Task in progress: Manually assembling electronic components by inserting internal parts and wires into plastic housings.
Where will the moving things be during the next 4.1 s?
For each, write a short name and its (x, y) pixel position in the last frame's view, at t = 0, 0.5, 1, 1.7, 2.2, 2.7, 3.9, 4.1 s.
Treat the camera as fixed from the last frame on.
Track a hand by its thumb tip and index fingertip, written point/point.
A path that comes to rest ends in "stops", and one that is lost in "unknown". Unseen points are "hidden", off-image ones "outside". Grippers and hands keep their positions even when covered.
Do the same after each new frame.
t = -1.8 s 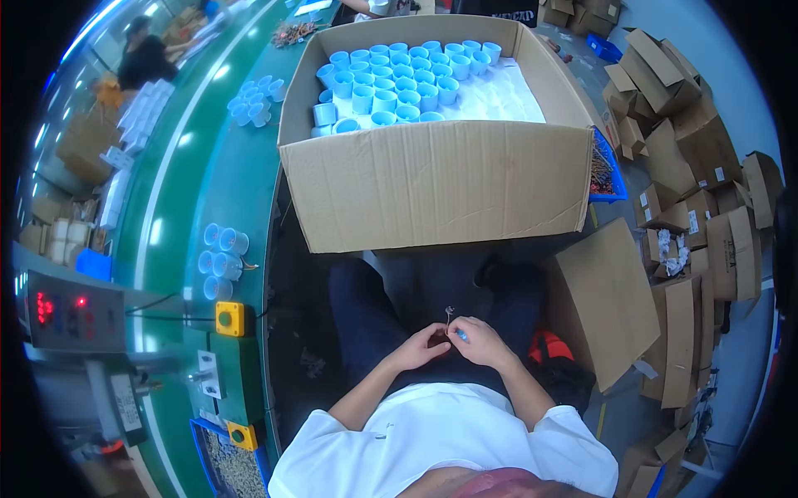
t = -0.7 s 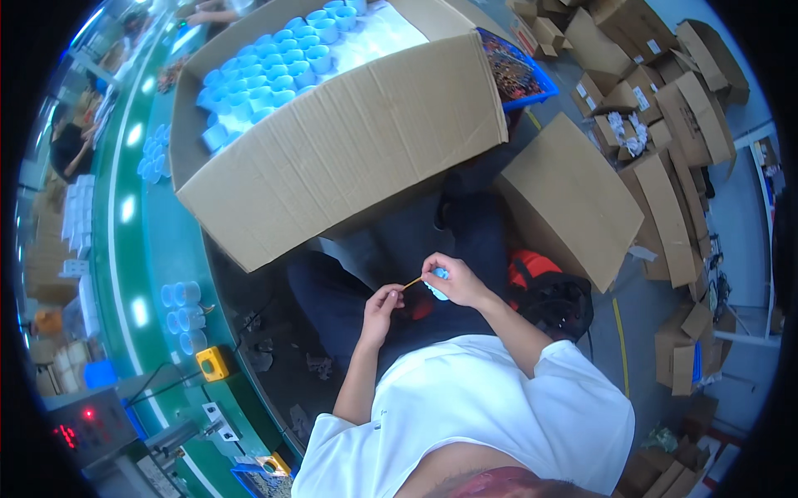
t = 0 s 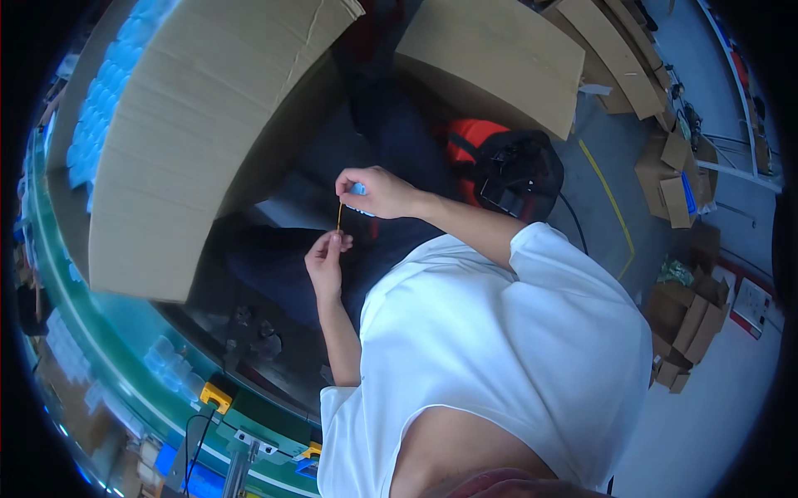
light blue plastic housing: (362, 195) (358, 202) (375, 246) (358, 196) (351, 202) (347, 218) (343, 217) (345, 228)
small component with orange wire: (339, 218) (331, 216) (318, 216) (345, 227) (337, 226) (340, 225) (325, 206) (326, 215)
left hand: (337, 233)/(343, 229) (329, 232)/(332, 231) (322, 234)/(320, 231) (345, 232)/(342, 229) (347, 227)/(338, 219) (346, 226)/(337, 222) (326, 239)/(318, 232) (317, 237)/(313, 230)
right hand: (345, 201)/(344, 194) (337, 189)/(334, 190) (347, 240)/(344, 250) (357, 167)/(341, 182) (354, 172)/(334, 179) (347, 194)/(328, 201) (334, 222)/(330, 207) (339, 238)/(332, 220)

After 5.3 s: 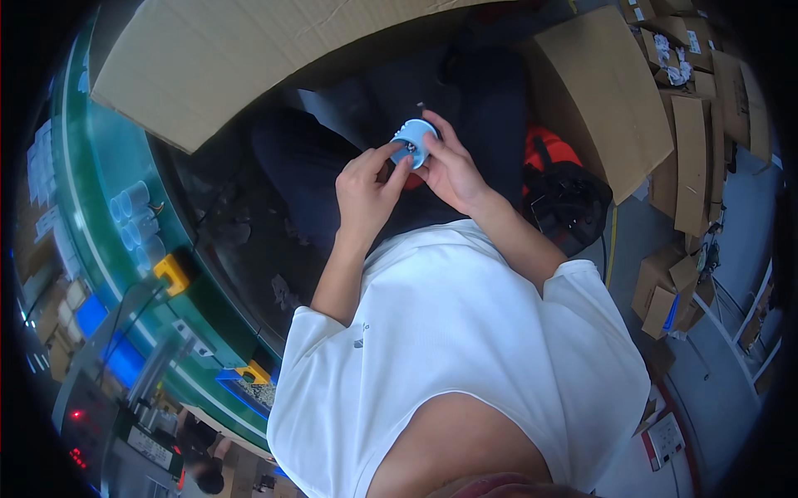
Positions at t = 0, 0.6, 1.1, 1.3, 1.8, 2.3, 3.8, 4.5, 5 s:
light blue plastic housing: (414, 143) (420, 145) (415, 153) (407, 150) (409, 166) (401, 212) (380, 229) (388, 189) (235, 202)
small component with orange wire: (410, 146) (398, 136) (405, 120) (418, 105) (406, 117) (366, 194) (373, 214) (390, 138) (228, 211)
left hand: (404, 160)/(398, 150) (408, 147)/(402, 132) (376, 138)/(384, 134) (381, 148)/(383, 138) (407, 173)/(409, 167) (389, 207)/(392, 198) (373, 228)/(378, 218) (388, 189)/(388, 185) (262, 225)/(268, 209)
right hand: (430, 132)/(419, 114) (416, 157)/(419, 117) (405, 172)/(415, 125) (397, 166)/(412, 122) (396, 190)/(404, 141) (394, 225)/(377, 195) (361, 250)/(371, 195) (397, 177)/(393, 146) (256, 206)/(227, 185)

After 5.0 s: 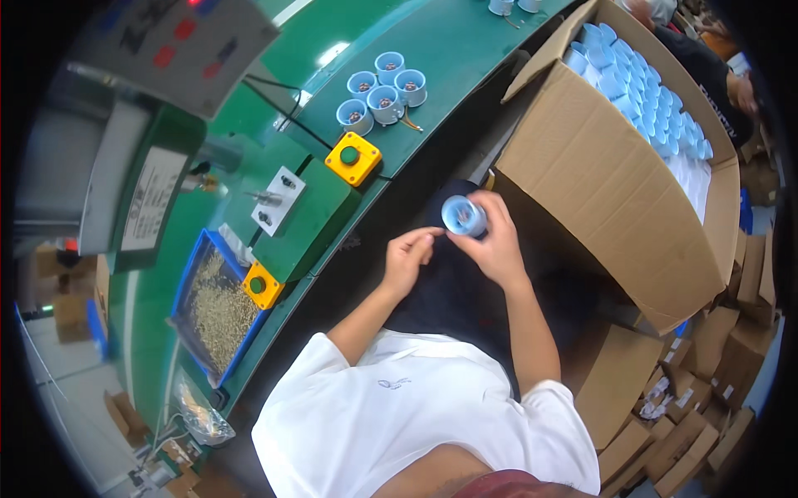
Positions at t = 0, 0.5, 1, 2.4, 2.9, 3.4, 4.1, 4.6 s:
light blue plastic housing: (464, 217) (396, 122) stops
small component with orange wire: (464, 218) (392, 124) hidden hidden hidden hidden hidden hidden
light blue plastic housing: hidden hidden hidden (652, 310) (656, 312) (529, 353) (558, 342) (543, 332)
left hand: (433, 239)/(444, 237) (435, 251)/(439, 241) (461, 244)/(463, 234) (477, 246)/(477, 239) (483, 254)/(482, 244) (527, 314)/(528, 322) (527, 306)/(526, 305) (532, 323)/(532, 318)
right hand: (457, 233)/(469, 201) (443, 140)/(454, 111) (663, 155)/(672, 150) (665, 298)/(671, 294) (670, 310)/(678, 309) (530, 338)/(542, 316) (573, 344)/(566, 329) (525, 333)/(555, 319)

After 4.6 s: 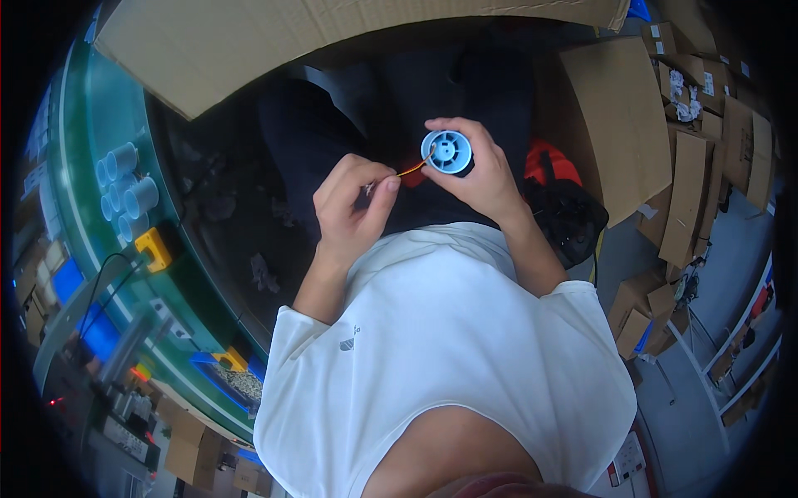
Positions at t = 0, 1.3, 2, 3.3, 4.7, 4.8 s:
light blue plastic housing: (446, 152) (423, 176) (411, 178) (417, 173) (429, 188) (426, 186)
small component with orange wire: (404, 173) (413, 179) (407, 179) hidden (430, 186) (422, 185)
left hand: (394, 176)/(387, 173) (416, 186)/(410, 167) (406, 184)/(402, 172) (393, 157)/(394, 155) (414, 193)/(410, 182) (415, 196)/(408, 184)
right hand: (427, 173)/(442, 126) (419, 189)/(412, 151) (403, 200)/(399, 163) (411, 177)/(406, 145) (411, 211)/(421, 160) (411, 207)/(418, 160)

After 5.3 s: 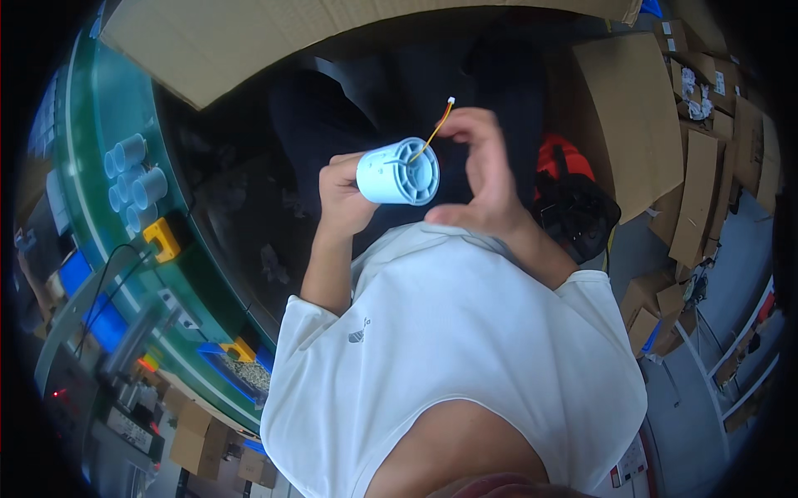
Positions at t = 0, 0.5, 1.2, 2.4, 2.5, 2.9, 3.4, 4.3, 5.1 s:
light blue plastic housing: (399, 173) (393, 216) (402, 222) (209, 134) (159, 136) (138, 156) stops
small component with orange wire: (433, 132) (423, 182) (459, 198) (184, 154) (145, 156) (97, 209) hidden hidden hidden
left hand: (405, 179)/(405, 168) (384, 219)/(387, 217) (400, 223)/(393, 226) (254, 198)/(267, 180) (265, 204)/(277, 189) (293, 177)/(303, 168) (314, 125)/(321, 119) (372, 96)/(374, 97) (380, 109)/(377, 103)
right hand: (423, 209)/(456, 125) (368, 246)/(376, 182) (401, 248)/(384, 184) (215, 154)/(205, 118) (169, 153)/(158, 120) (140, 103)/(134, 83) unknown

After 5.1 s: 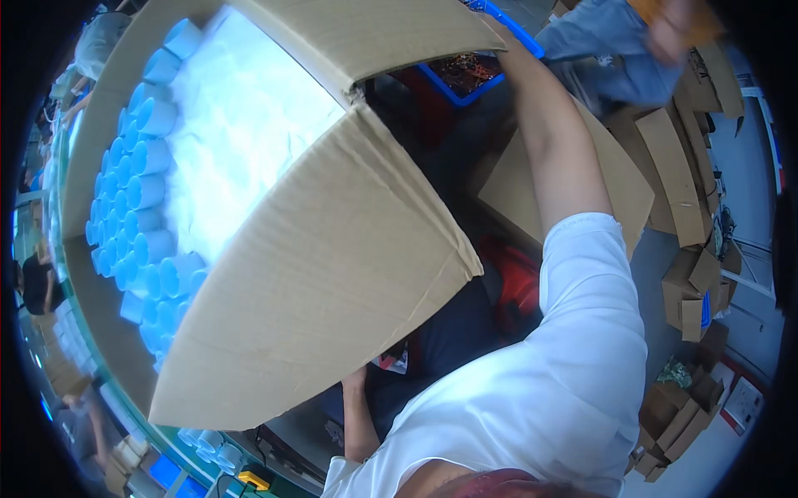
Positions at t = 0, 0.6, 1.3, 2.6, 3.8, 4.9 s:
light blue plastic housing: hidden (481, 53) (418, 369) (422, 409) (405, 374) (405, 388)
small component with orange wire: hidden hidden (384, 357) (393, 409) (384, 411) (393, 414)
left hand: (356, 337)/(352, 330) (362, 333)/(357, 325) (397, 374)/(404, 362) (390, 413)/(389, 406) (379, 418)/(378, 421) (394, 414)/(389, 415)
right hand: (464, 27)/(464, 15) (481, 32)/(480, 15) (403, 363)/(398, 347) (404, 407)/(402, 403) (397, 385)/(396, 360) (406, 394)/(389, 383)

